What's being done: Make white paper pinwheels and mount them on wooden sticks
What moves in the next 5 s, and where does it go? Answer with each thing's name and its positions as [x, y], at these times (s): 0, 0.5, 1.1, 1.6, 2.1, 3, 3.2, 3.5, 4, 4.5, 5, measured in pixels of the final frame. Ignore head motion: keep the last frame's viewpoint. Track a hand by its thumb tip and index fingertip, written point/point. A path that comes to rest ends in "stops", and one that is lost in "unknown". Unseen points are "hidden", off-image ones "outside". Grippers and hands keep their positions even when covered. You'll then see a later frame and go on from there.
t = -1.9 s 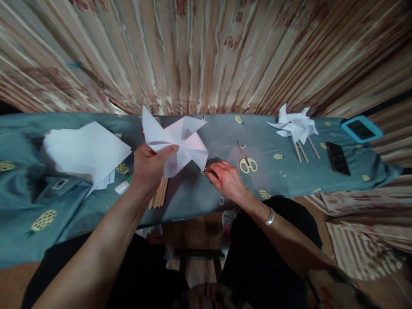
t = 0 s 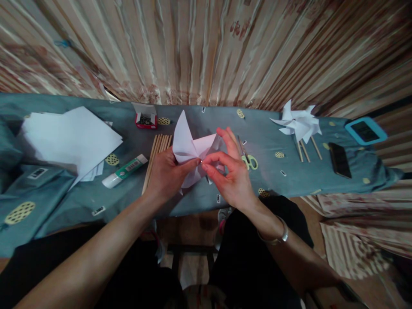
left hand: [201, 161]/[199, 156] [201, 161]/[200, 157] [201, 163]/[199, 157] [201, 163]/[200, 157] [200, 162]/[199, 153] [199, 159]/[198, 152] [203, 158]/[197, 152] [202, 159]/[198, 152] [200, 159]/[197, 155] [195, 160]/[189, 154] [191, 161]/[183, 154]
right hand: [206, 163]/[204, 166] [207, 163]/[203, 165] [206, 165]/[204, 167] [206, 165]/[203, 167] [203, 163]/[207, 157] [200, 161]/[222, 131] [200, 159]/[221, 133] [200, 158]/[220, 133] [200, 159]/[220, 132] [196, 162]/[215, 132] [195, 165]/[213, 134]

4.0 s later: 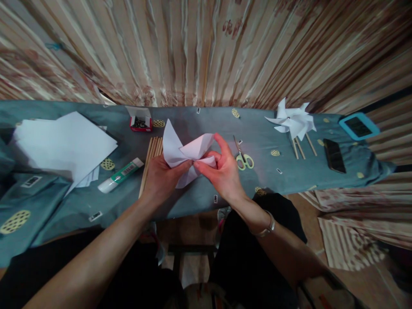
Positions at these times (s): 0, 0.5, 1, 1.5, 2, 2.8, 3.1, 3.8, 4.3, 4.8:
white paper pinwheel: [191, 158] [185, 159] [185, 160] [186, 165] stops
metal thumbtack: [193, 162] [190, 163] [190, 164] [191, 170] stops
left hand: [194, 161]/[192, 157] [190, 162]/[184, 156] [187, 163]/[178, 156] [192, 169]/[183, 164] [193, 173]/[187, 167] [191, 173]/[187, 168] [190, 172]/[187, 168] [191, 170]/[189, 163] [192, 174]/[189, 168] [191, 173]/[187, 165]
right hand: [195, 162]/[214, 133] [191, 165]/[209, 134] [190, 168]/[207, 135] [191, 172]/[208, 141] [194, 172]/[210, 142] [192, 171]/[206, 144] [192, 172]/[205, 146] [193, 170]/[205, 144] [191, 172]/[202, 147] [191, 171]/[201, 147]

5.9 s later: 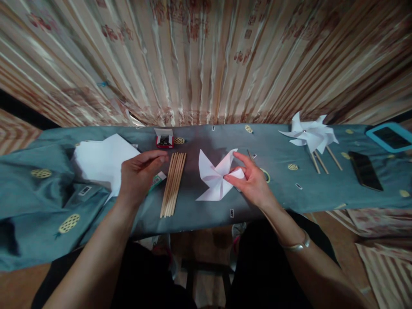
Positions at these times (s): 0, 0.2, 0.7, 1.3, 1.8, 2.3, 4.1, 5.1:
white paper pinwheel: [220, 176] [220, 177] [216, 181] [215, 179] [221, 175] [223, 178] hidden [209, 212]
left hand: [167, 157]/[166, 153] [164, 158]/[164, 156] [167, 164]/[171, 162] [179, 169]/[184, 167] [183, 170]/[181, 171] [183, 169]/[182, 170] [212, 196]/[216, 199] [207, 189]/[210, 186]

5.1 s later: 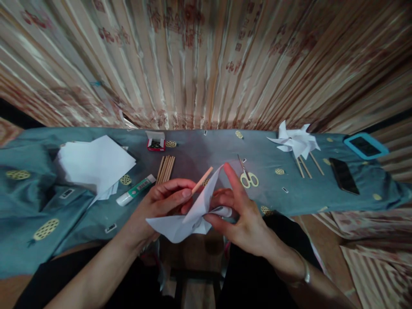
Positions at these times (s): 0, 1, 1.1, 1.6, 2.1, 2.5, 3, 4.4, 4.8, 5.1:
white paper pinwheel: [195, 215] [227, 216] [228, 216] [228, 216] [227, 215] [226, 214] [226, 212] [220, 208] stops
wooden stick: [188, 196] [195, 195] [197, 195] [198, 198] [201, 198] [200, 198] [188, 201] [188, 204] stops
left hand: [194, 192]/[197, 189] [200, 196]/[199, 193] [202, 197]/[200, 195] [204, 200]/[201, 196] [205, 200]/[202, 200] [202, 200]/[200, 200] [198, 201]/[201, 204] stops
right hand: [208, 218]/[228, 164] [237, 221]/[225, 202] [241, 221]/[225, 201] [241, 221]/[230, 200] [249, 226]/[229, 202] [241, 225]/[228, 202] [242, 209]/[227, 200] [232, 206]/[219, 189] [233, 207]/[219, 193] [230, 205]/[217, 194]

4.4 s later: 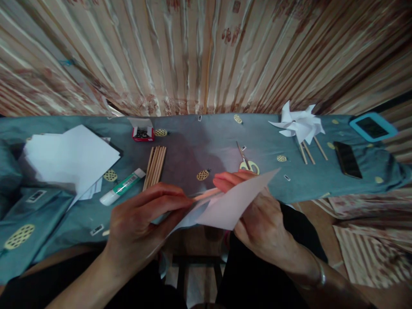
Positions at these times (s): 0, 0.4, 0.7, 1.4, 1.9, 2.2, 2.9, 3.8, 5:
white paper pinwheel: [216, 208] [216, 208] [213, 207] [222, 194] [206, 203] [199, 204] [199, 204] [199, 203] [201, 201]
wooden stick: [177, 206] [177, 207] [176, 207] [190, 230] [198, 243] [191, 256] [195, 253] [195, 248] [199, 248]
left hand: [188, 202]/[195, 206] [188, 202]/[194, 206] [189, 202]/[195, 206] [202, 217]/[201, 221] [205, 238]/[205, 238] [201, 237]/[203, 232] [201, 232]/[206, 229] [200, 228]/[208, 230] [205, 242]/[204, 233]
right hand: [231, 204]/[215, 185] [232, 204]/[214, 191] [228, 202]/[213, 191] [236, 188]/[235, 186] [212, 194]/[205, 192] [202, 196]/[199, 192] [203, 198]/[203, 195] [203, 196]/[205, 198] [205, 192]/[204, 182]

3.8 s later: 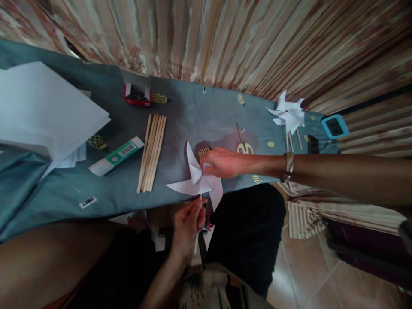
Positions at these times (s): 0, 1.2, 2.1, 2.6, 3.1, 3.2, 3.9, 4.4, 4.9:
white paper pinwheel: [201, 178] [205, 175] [208, 130] [219, 89] [223, 98] [222, 97] [208, 95] [214, 105] [210, 101]
metal thumbtack: hidden [206, 174] [208, 130] [217, 90] [221, 97] [220, 98] [208, 95] [213, 104] [209, 100]
wooden stick: [198, 216] [202, 216] [205, 187] [209, 156] [211, 151] [211, 150] [203, 162] [204, 161] [202, 151]
left hand: [205, 199]/[208, 201] [210, 211]/[205, 204] [219, 192]/[205, 181] [221, 158]/[207, 150] [222, 158]/[211, 146] [220, 157]/[210, 146] [212, 154]/[203, 150] [211, 161]/[202, 154] [209, 154]/[201, 146]
right hand: [205, 172]/[206, 174] [210, 167]/[207, 157] unknown

